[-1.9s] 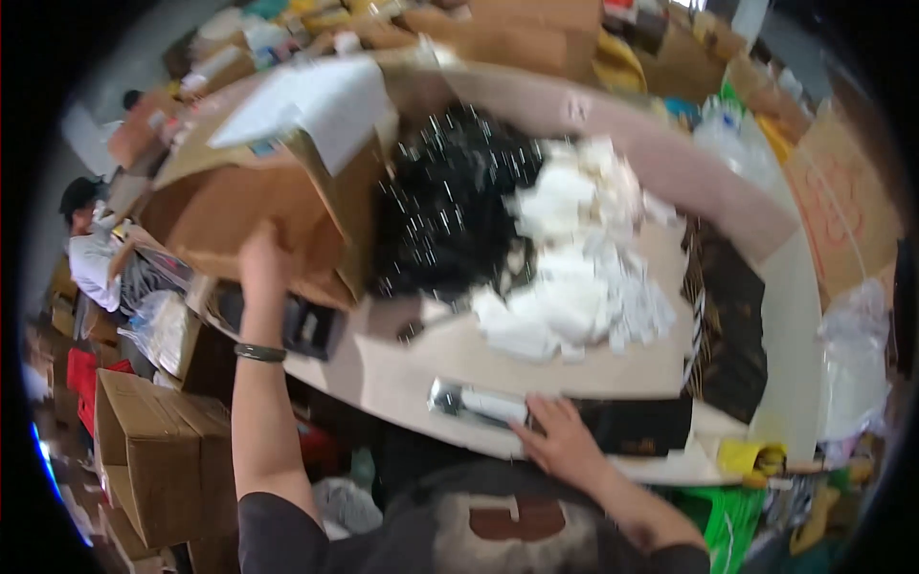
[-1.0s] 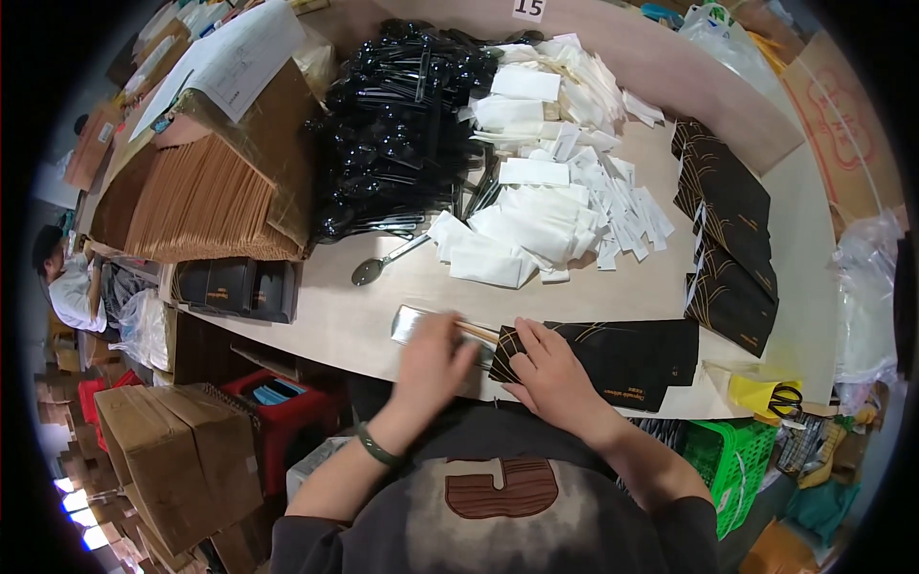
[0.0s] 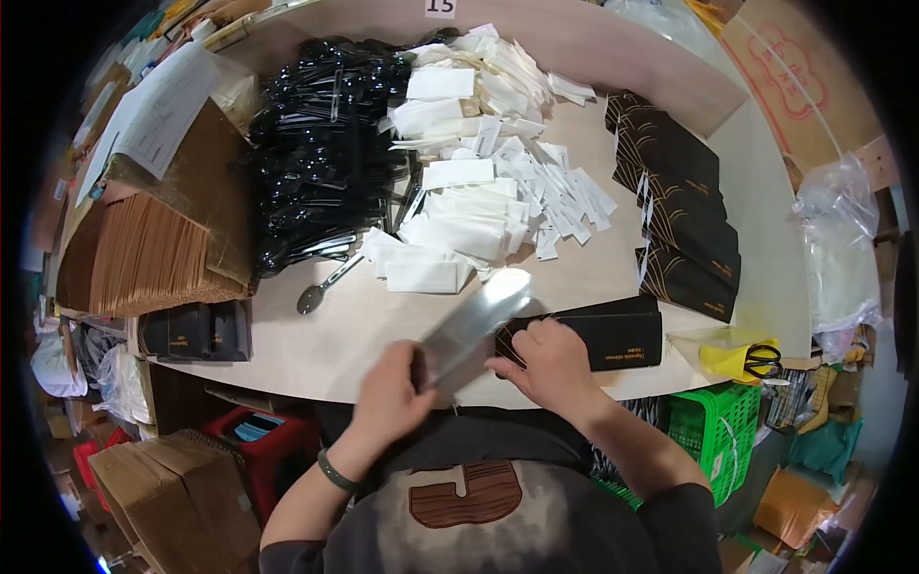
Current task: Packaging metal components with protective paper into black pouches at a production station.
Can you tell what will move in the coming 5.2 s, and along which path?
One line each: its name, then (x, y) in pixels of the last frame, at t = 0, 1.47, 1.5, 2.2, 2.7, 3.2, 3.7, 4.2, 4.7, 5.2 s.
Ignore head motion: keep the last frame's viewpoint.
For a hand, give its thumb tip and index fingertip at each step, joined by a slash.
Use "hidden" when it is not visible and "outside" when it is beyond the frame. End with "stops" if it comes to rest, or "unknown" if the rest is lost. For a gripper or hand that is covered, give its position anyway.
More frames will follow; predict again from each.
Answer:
shiny metal loading scoop: (471, 330) (402, 370) (402, 370) (402, 370) (402, 370) (402, 370) (402, 370) (398, 365) (411, 371) (551, 370)
black pouch with gold pattern: (586, 343) (564, 344) (564, 344) (564, 344) (564, 344) (564, 344) (564, 344) (538, 363) (537, 358) (693, 290)
black pouch with gold pattern: hidden hidden hidden hidden hidden hidden hidden hidden (591, 324) (588, 344)
wooden chopsticks: hidden hidden hidden hidden hidden hidden (144, 263) (404, 362) hidden hidden
black plastic spoon: (329, 284) (329, 284) (329, 284) (360, 284) (355, 338) (404, 368) (404, 368) (415, 379) hidden hidden
folded white napkin: (422, 273) (422, 273) (422, 273) (418, 369) (419, 361) (419, 361) (419, 361) (415, 356) hidden hidden
small white paper packet: hidden (575, 265) (568, 273) (427, 385) hidden hidden hidden hidden hidden hidden
left hand: (432, 390)/(424, 356) (324, 328)/(317, 310) (325, 324)/(318, 305) (353, 311)/(340, 312) (333, 362)/(335, 355) (213, 264)/(205, 262) (179, 317)/(187, 301) (386, 365)/(366, 354) (428, 388)/(410, 338) (490, 421)/(502, 380)
right hand: (497, 367)/(519, 352) (582, 276)/(590, 272) (575, 284)/(581, 278) (449, 375)/(448, 368) (458, 369)/(445, 348) (456, 395)/(431, 380) (470, 388)/(445, 371) (458, 396)/(436, 371) (458, 394)/(437, 374) (506, 382)/(516, 353)

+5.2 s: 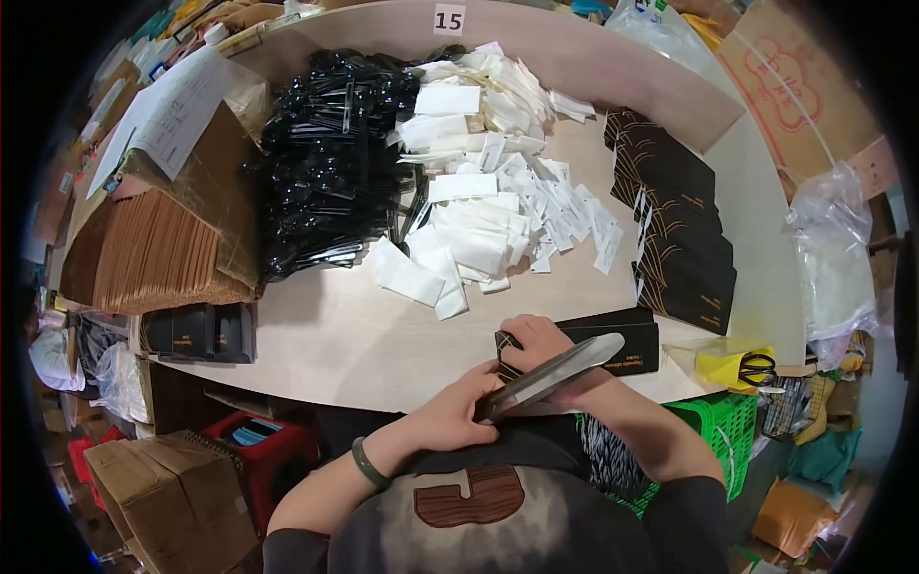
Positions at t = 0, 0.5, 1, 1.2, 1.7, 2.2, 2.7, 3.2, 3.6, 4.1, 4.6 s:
shiny metal loading scoop: (550, 376) (446, 382) (432, 373) (408, 373) (408, 373) (408, 373) (408, 373) (408, 373) (413, 371) (427, 371) (547, 360)
black pouch with gold pattern: (586, 350) (584, 350) (552, 355) (552, 355) (552, 355) (552, 355) (552, 355) (552, 355) (540, 366) (550, 358) (690, 302)
black pouch with gold pattern: hidden hidden hidden hidden hidden hidden hidden hidden hidden (589, 325) (593, 348)
wooden chopsticks: hidden hidden hidden hidden hidden hidden hidden (245, 300) (420, 362) hidden hidden
black plastic spoon: hidden hidden hidden hidden hidden (403, 352) (405, 376) (405, 376) (422, 384) hidden hidden
small white paper packet: hidden hidden (610, 247) (570, 272) (435, 381) hidden hidden hidden hidden hidden hidden
left hand: (490, 426)/(502, 385) (409, 419)/(407, 362) (413, 397)/(404, 348) (340, 353)/(333, 319) (306, 289)/(308, 279) (355, 360)/(354, 357) (215, 258)/(208, 258) (253, 353)/(260, 349) (383, 368)/(372, 357) (443, 393)/(427, 339) (488, 426)/(489, 386)
right hand: (506, 388)/(516, 360) (476, 366)/(488, 366) (607, 263)/(619, 263) (564, 275)/(563, 272) (447, 367)/(449, 360) (452, 368)/(447, 347) (462, 396)/(440, 376) (483, 387)/(450, 376) (465, 397)/(446, 374) (470, 397)/(453, 376) (511, 385)/(509, 352)

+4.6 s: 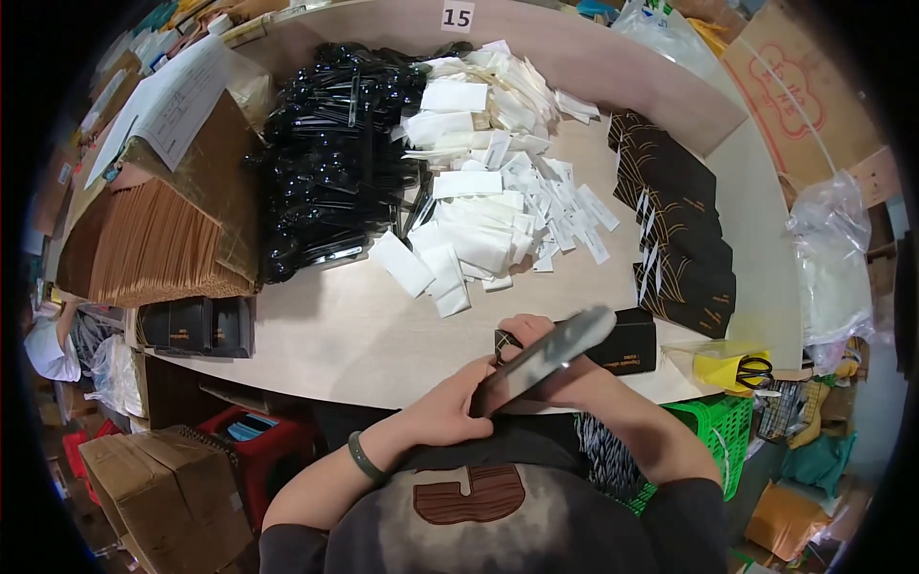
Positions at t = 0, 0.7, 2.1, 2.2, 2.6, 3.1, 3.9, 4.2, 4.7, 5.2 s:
shiny metal loading scoop: (546, 359) (432, 378) (409, 373) (409, 373) (409, 373) (409, 373) (409, 365) (441, 354) (392, 346) (423, 328)
black pouch with gold pattern: (592, 347) (558, 357) (561, 355) (561, 355) (561, 355) (561, 355) (548, 363) (618, 324) (683, 226) (697, 210)
row of filled black pouches: (672, 218) (672, 218) (672, 218) (672, 218) (672, 218) (672, 218) (672, 218) (672, 218) (666, 189) (669, 189)
black plastic spoon: hidden hidden (393, 317) (408, 357) (404, 377) (404, 377) hidden hidden hidden hidden
folded white napkin: (402, 264) (402, 264) (422, 369) (424, 371) (424, 371) (424, 371) hidden hidden hidden hidden
left hand: (487, 424)/(487, 384) (416, 399)/(422, 341) (356, 335)/(359, 319) (371, 370)/(378, 353) (222, 252)/(217, 246) (190, 311)/(196, 300) (454, 403)/(431, 352) (400, 378)/(377, 355) (371, 388)/(341, 360) (421, 408)/(422, 369)
right hand: (509, 383)/(507, 351) (478, 329)/(488, 329) (452, 369)/(447, 352) (463, 369)/(455, 349) (460, 396)/(439, 378) (480, 398)/(452, 383) (463, 395)/(455, 369) (520, 341)/(534, 339) (667, 191)/(685, 196) (566, 300)/(574, 277)

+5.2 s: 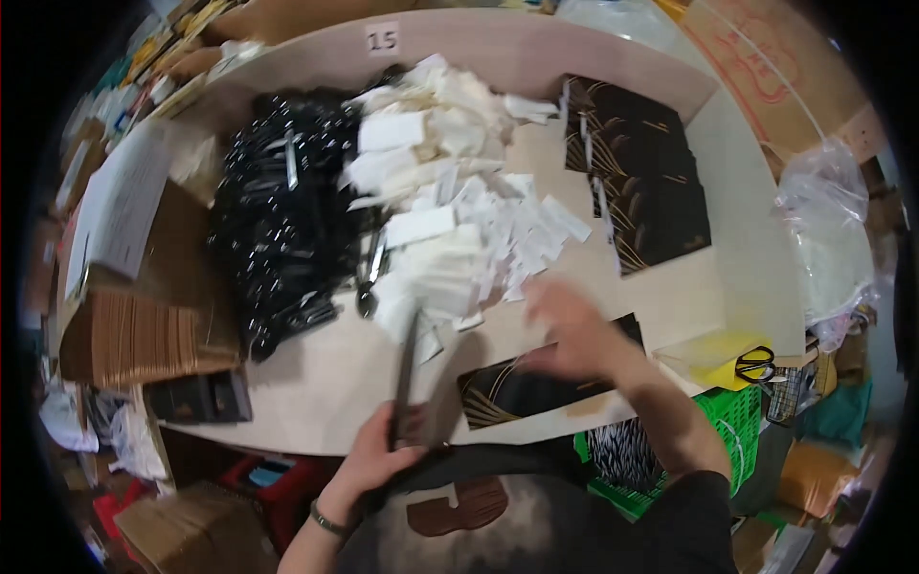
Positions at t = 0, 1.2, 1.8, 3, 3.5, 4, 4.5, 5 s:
shiny metal loading scoop: (405, 376) (400, 416) (401, 412) (399, 403) stops
wooden chopsticks: hidden hidden hidden hidden hidden hidden (142, 315) (170, 336)
black plastic spoon: hidden hidden hidden hidden (319, 319) (403, 405) stops
folded white napkin: hidden hidden hidden (427, 349) (401, 398) (422, 390) stops
bunch of white paper packets: (530, 109) (519, 112) (461, 232) hidden hidden hidden hidden hidden
left hand: (417, 451)/(413, 413) (369, 429)/(342, 397) (375, 420)/(349, 390) (293, 338)/(288, 326) (304, 348)/(299, 340) (236, 345)/(232, 342) (162, 348)/(163, 343) (178, 366)/(187, 365)
right hand: (543, 329)/(549, 304) (531, 127)/(532, 123) (462, 276)/(460, 241) (442, 376)/(444, 363) (416, 409)/(403, 392) (452, 420)/(428, 408) (468, 420)/(443, 405) (468, 419)/(442, 409)

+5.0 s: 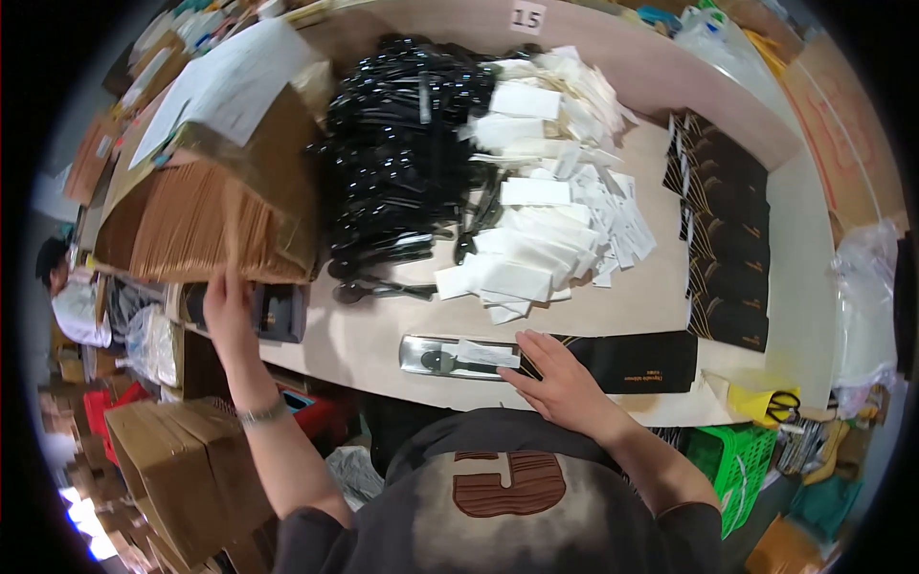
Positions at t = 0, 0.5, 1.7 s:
shiny metal loading scoop: (462, 359) (467, 366) (545, 348)
black pouch with gold pattern: (612, 364) (590, 370) (727, 316)
wooden chopsticks: (233, 237) (469, 360) hidden
black plastic spoon: (459, 364) (466, 382) hidden
left hand: (232, 269)/(242, 271) (426, 360)/(417, 351) (491, 403)/(494, 371)
right hand: (524, 389)/(504, 372) (512, 393)/(492, 371) (541, 379)/(557, 360)

